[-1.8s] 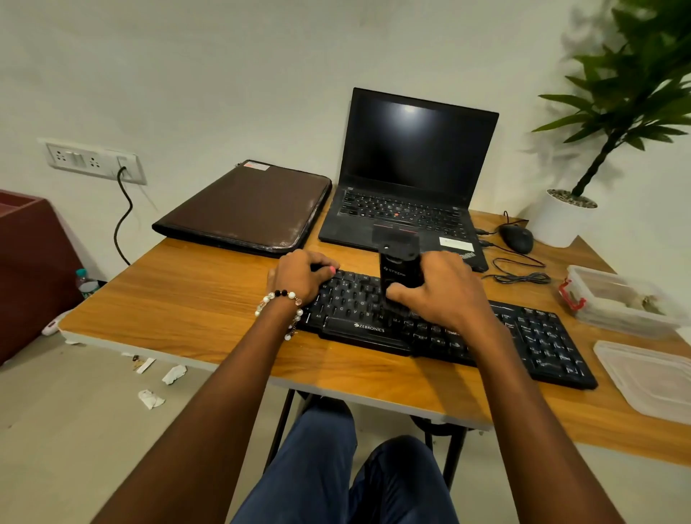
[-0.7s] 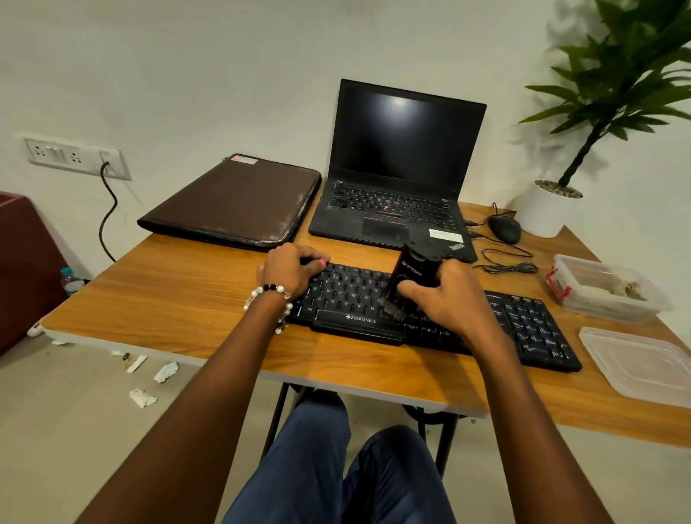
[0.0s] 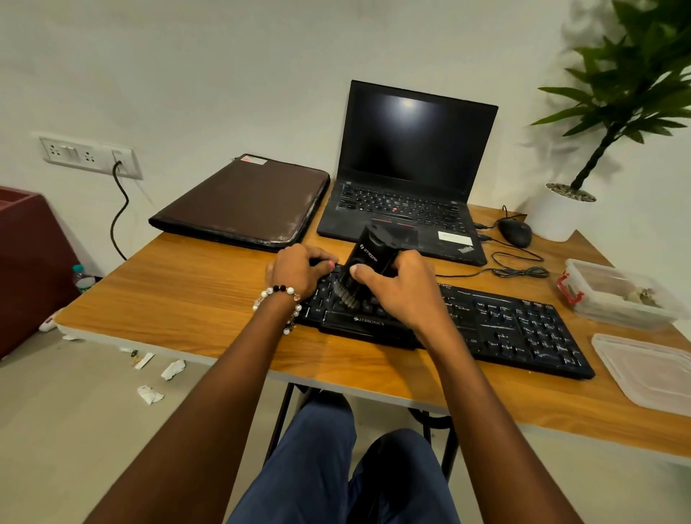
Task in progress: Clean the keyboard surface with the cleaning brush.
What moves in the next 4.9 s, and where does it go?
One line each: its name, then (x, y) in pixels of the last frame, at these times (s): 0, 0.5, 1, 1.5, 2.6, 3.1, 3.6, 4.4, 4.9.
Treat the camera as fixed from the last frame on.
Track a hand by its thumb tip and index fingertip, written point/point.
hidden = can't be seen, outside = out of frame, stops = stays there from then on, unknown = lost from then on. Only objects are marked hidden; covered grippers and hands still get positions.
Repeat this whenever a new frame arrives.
black cleaning brush: (365, 266) (354, 288) (384, 286) (418, 295) (449, 259) (443, 257) (444, 249) (461, 250) (432, 247)
left hand: (332, 261)/(337, 258) (331, 260)/(335, 258) (332, 261)/(337, 259) (331, 260)/(336, 258) (401, 340)/(397, 265) stops
right hand: (354, 264)/(365, 267) (344, 289)/(355, 290) (369, 293)/(386, 285) (406, 306)/(415, 290) (442, 268)/(455, 247) (435, 266)/(448, 241) (431, 248)/(451, 244) (451, 245)/(467, 251) (421, 243)/(438, 245)

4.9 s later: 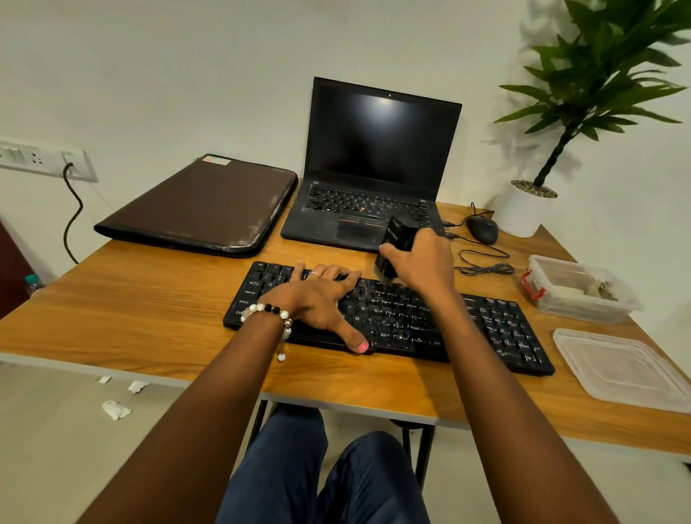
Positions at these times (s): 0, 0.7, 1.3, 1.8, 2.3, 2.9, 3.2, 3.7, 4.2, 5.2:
black cleaning brush: (395, 247) (399, 258) (413, 261) (387, 266) (394, 264) (404, 265) (406, 266) (420, 269) (430, 271) (421, 278)
right hand: (383, 244)/(402, 246) (383, 250)/(402, 258) (401, 268)/(415, 253) (381, 277)/(390, 258) (383, 271)/(404, 254) (391, 253)/(407, 260) (391, 262)/(409, 275) (407, 268)/(423, 283) (416, 270)/(431, 282) (411, 289)/(425, 272)

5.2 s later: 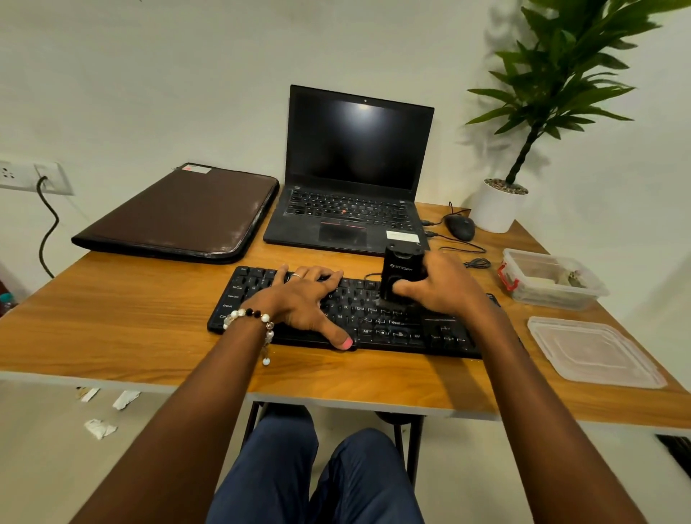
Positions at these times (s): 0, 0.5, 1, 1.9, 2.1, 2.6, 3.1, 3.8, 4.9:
black cleaning brush: (401, 274) (405, 270) (398, 265) (388, 267) (375, 264) (365, 274) (415, 271) (421, 285) (393, 276)
right hand: (391, 286)/(404, 269) (396, 284)/(412, 267) (378, 271)/(400, 273) (374, 259)/(390, 265) (362, 262)/(379, 273) (353, 270)/(369, 282) (400, 272)/(418, 280) (406, 275)/(421, 279) (379, 268)/(395, 279)

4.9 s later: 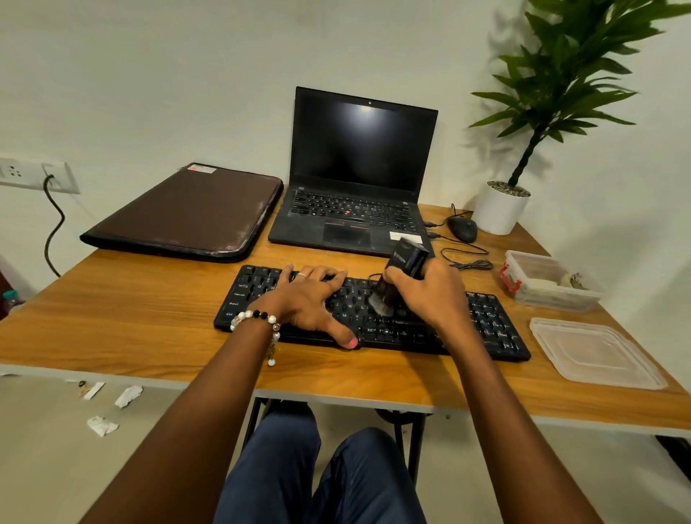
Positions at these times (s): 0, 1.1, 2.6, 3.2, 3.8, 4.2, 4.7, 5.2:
black cleaning brush: (397, 276) (411, 287) (388, 285) (399, 279) (414, 289) (420, 285) (430, 292) (395, 292)
right hand: (384, 268)/(400, 279) (396, 282)/(410, 287) (374, 277)/(389, 291) (384, 275)/(399, 292) (401, 288)/(412, 303) (405, 287)/(416, 298) (422, 299)/(429, 293) (386, 297)/(391, 293)

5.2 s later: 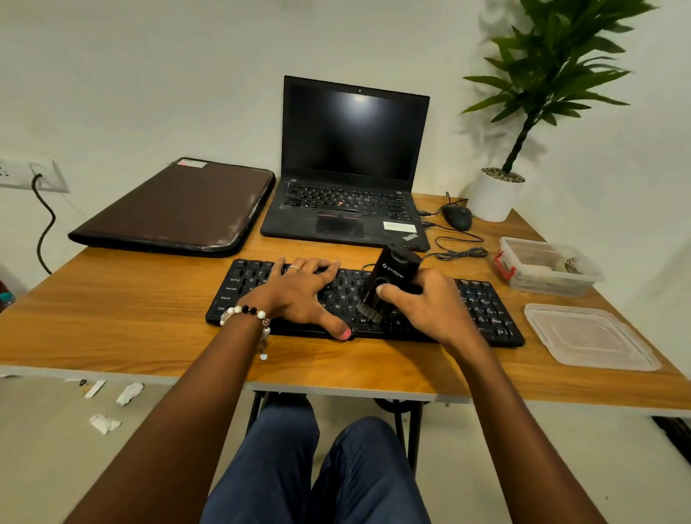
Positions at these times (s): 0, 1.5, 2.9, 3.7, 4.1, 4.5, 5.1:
black cleaning brush: (387, 282) (407, 289) (408, 250) (439, 236) (432, 245) (425, 250) (448, 255)
left hand: (349, 332)/(341, 259) (351, 332)/(342, 260) (351, 331)/(341, 261) (383, 330)/(375, 259) (399, 336)/(389, 264) stops
right hand: (378, 287)/(383, 282) (395, 290)/(408, 298) (397, 249)/(405, 252) (423, 246)/(437, 237) (421, 251)/(437, 247) (413, 254)/(429, 255) (436, 258)/(458, 257)

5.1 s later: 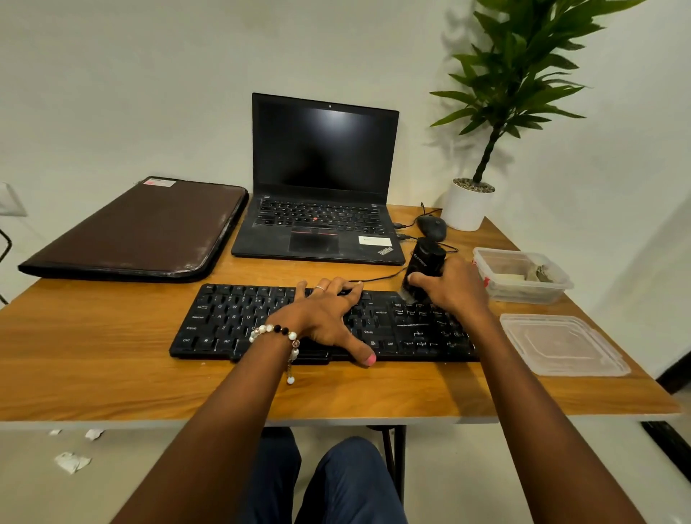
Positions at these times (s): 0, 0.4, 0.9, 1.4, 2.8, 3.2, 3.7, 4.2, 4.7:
black cleaning brush: (422, 270) (426, 271) (429, 269) (418, 264) (439, 278) (432, 280) (435, 284) (432, 270) (426, 293)
right hand: (410, 274)/(432, 272) (414, 273)/(432, 273) (418, 274)/(440, 273) (406, 272)/(421, 270) (426, 287)/(445, 281) (422, 287)/(436, 278) (426, 292)/(447, 284) (423, 271)/(442, 273) (412, 285)/(432, 287)

